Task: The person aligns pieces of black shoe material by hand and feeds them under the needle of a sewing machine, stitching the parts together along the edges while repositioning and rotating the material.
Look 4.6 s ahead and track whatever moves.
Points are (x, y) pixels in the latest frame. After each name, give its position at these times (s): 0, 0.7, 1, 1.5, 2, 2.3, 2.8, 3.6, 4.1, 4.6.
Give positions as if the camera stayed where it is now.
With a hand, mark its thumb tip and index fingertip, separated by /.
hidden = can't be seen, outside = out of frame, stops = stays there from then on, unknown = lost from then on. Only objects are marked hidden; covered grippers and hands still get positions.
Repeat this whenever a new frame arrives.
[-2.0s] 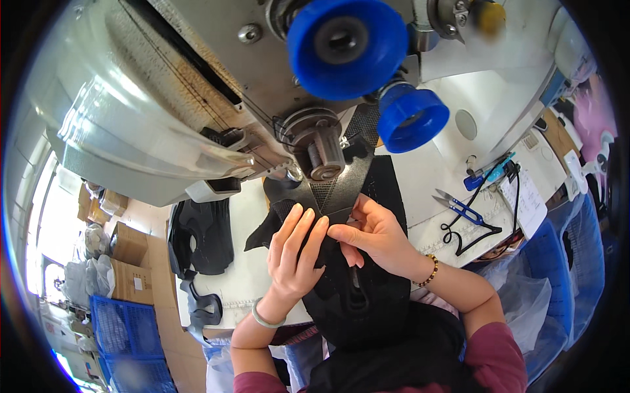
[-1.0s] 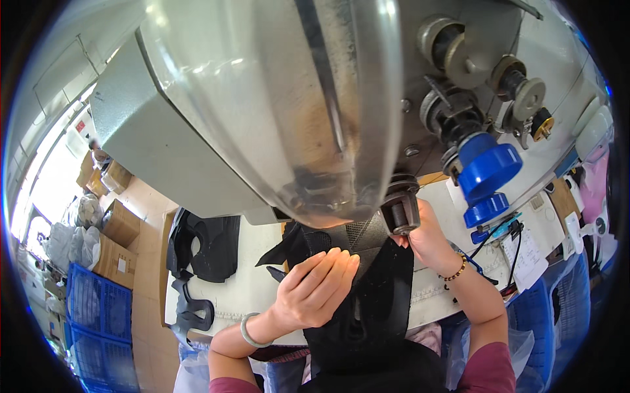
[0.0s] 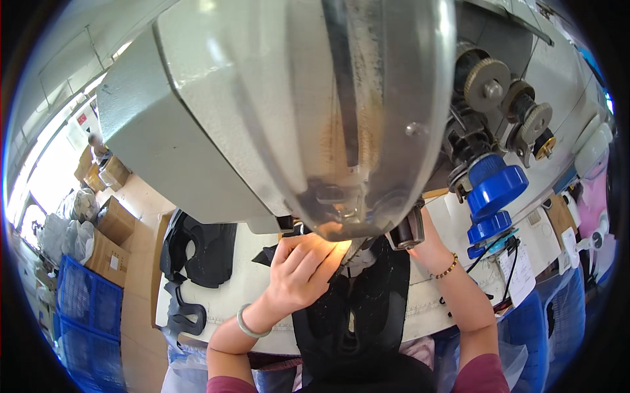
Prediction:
black mesh shoe upper: (352, 246) (349, 246) (356, 232) (360, 231) (377, 247) (390, 244) (389, 235) (253, 216) hidden hidden
black mesh shoe upper: (204, 252) (204, 252) (204, 252) (204, 252) (204, 252) (204, 252) (204, 252) (204, 252) (204, 228) (315, 288)
left hand: (326, 263)/(338, 252) (342, 251)/(338, 247) (344, 247)/(337, 249) (331, 251)/(342, 237) (333, 242)/(331, 238) (326, 235)/(325, 223) (321, 231)/(320, 225) (230, 145)/(224, 136) (191, 224)/(189, 235) (263, 294)/(279, 292)
right hand: (397, 205)/(387, 195) (408, 201)/(397, 194) (400, 210)/(391, 213) (402, 230)/(389, 228) (384, 263)/(373, 271) (386, 251)/(367, 250) (384, 249)/(369, 246) (400, 222)/(393, 231) (333, 317)/(347, 285) (322, 307)/(332, 298)

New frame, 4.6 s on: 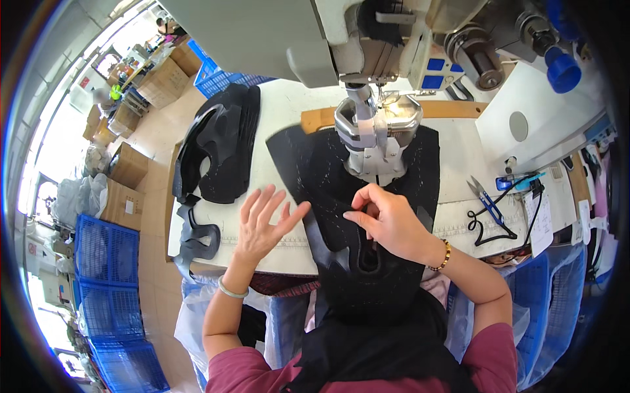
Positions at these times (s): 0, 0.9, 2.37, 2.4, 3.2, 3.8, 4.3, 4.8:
black mesh shoe upper: (340, 201) (410, 199) (410, 204) (411, 203) (410, 194) (403, 182) (392, 181) (378, 169)
left hand: (284, 206)/(302, 201) (356, 172)/(394, 144) (378, 195)/(399, 183) (377, 193)/(398, 182) (368, 163)/(389, 144) (361, 180)/(391, 162) (379, 174)/(368, 162) (383, 167)/(363, 153)
right hand: (350, 218)/(361, 207) (432, 122)/(429, 111) (423, 157)/(417, 140) (422, 155)/(416, 138) (433, 140)/(427, 117) (433, 139)/(427, 111) (433, 155)/(428, 133) (430, 153)/(423, 136)

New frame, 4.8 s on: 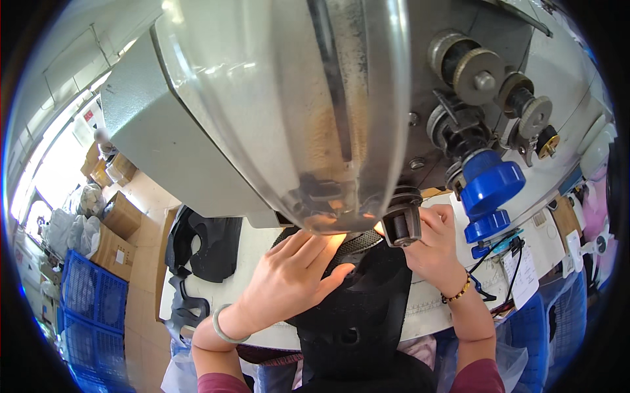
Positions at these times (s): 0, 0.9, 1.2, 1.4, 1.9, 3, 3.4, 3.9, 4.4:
black mesh shoe upper: (349, 260) (350, 244) (352, 242) (351, 243) (352, 242) (349, 240) (345, 244) (351, 241) (362, 243)
left hand: (347, 267)/(328, 258) (317, 235)/(317, 221) (324, 232)/(322, 218) (322, 235)/(322, 221) (331, 304)/(313, 257) (321, 262)/(333, 236) (333, 262)/(347, 245) (333, 255)/(345, 235) (341, 256)/(352, 233)
right hand: (397, 244)/(388, 232) (379, 254)/(375, 245) (381, 254)/(376, 247) (372, 266)/(374, 250) (358, 283)/(352, 242) (393, 238)/(364, 218) (391, 238)/(367, 229) (394, 244)/(368, 229) (389, 274)/(382, 243)

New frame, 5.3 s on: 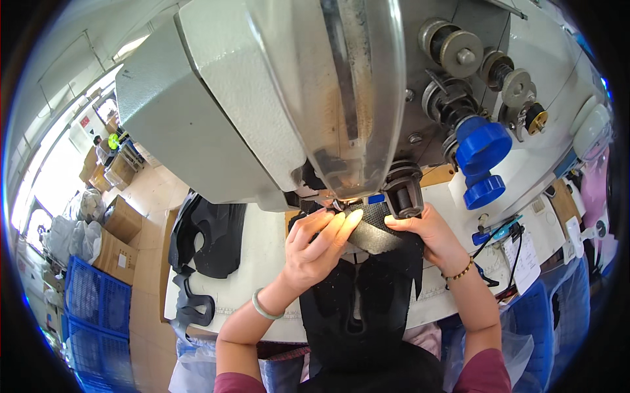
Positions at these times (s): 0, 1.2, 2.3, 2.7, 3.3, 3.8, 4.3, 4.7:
black mesh shoe upper: (372, 234) (365, 251) (377, 241) (365, 272) (352, 302) (344, 288) (362, 288) (374, 247)
dark gray cut-out overlay piece: (192, 305) (192, 305) (192, 305) (192, 305) (189, 297) (221, 299) (366, 322) (370, 263)
left hand: (338, 237)/(353, 218) (331, 238)/(346, 229) (334, 239)/(346, 221) (247, 253)/(250, 240) (171, 286)/(177, 289) (214, 306)/(215, 302) (347, 276)/(330, 275) (336, 247)/(328, 219)
right hand: (388, 222)/(383, 210) (366, 257)/(372, 270) (431, 188)/(431, 166) (424, 334)/(429, 305) (376, 282)/(372, 248) (365, 266)/(364, 246) (369, 261)/(366, 251) (405, 250)/(415, 238)

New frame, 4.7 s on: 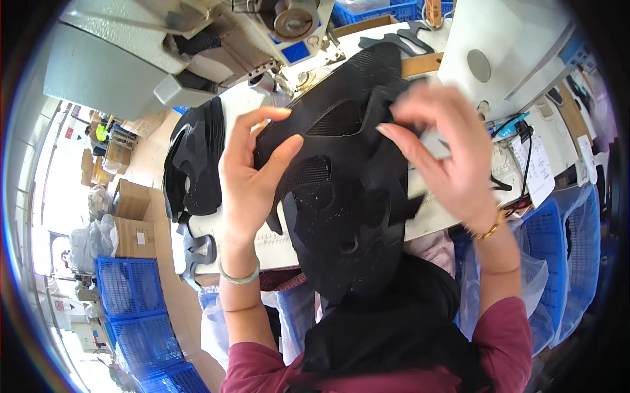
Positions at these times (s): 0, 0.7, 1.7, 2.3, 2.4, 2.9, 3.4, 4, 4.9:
black mesh shoe upper: (345, 133) (351, 119) (362, 119) (358, 112) (348, 115) (357, 113) (348, 102) (345, 120) (345, 121)
dark gray cut-out overlay piece: (335, 149) (344, 144) (353, 144) (352, 135) (341, 138) (342, 135) (339, 118) (340, 120) (344, 122)
left hand: (301, 142)/(285, 111) (293, 146)/(273, 130) (287, 148)/(269, 132) (294, 139)/(271, 120) (293, 141)/(268, 119) (298, 131)/(280, 110) (308, 120)/(298, 107) (314, 129)/(302, 116) (312, 130)/(305, 121)
right hand: (385, 133)/(395, 114) (371, 160)/(378, 154) (361, 178)/(388, 169) (364, 166)/(379, 149) (359, 162)/(345, 149) (366, 159)/(351, 152) (370, 129)/(367, 125) (375, 130)/(369, 126) (362, 122)/(358, 94)

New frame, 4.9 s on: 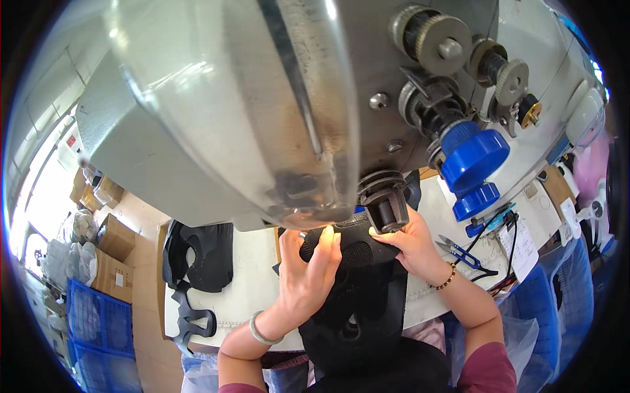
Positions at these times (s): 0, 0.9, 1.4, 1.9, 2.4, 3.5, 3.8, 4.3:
black mesh shoe upper: (359, 236) (378, 247) (376, 250) (367, 263) (372, 264) (361, 270) (357, 268) (364, 279)
dark gray cut-out overlay piece: (362, 241) (363, 246) (366, 259) (358, 261) (363, 260) (359, 262) (355, 260) (361, 266)
left hand: (330, 241)/(328, 236) (328, 261)/(336, 236) (303, 263)/(322, 236) (394, 295)/(384, 286) (392, 285)/(380, 293) (308, 254)/(316, 278) (311, 247)/(314, 271) (313, 254)/(309, 282)
right hand: (373, 236)/(370, 209) (353, 273)/(356, 262) (410, 251)/(420, 246) (404, 267)/(413, 257) (401, 269)/(411, 261) (393, 264)/(382, 248) (394, 260)/(385, 246) (399, 269)/(385, 248)

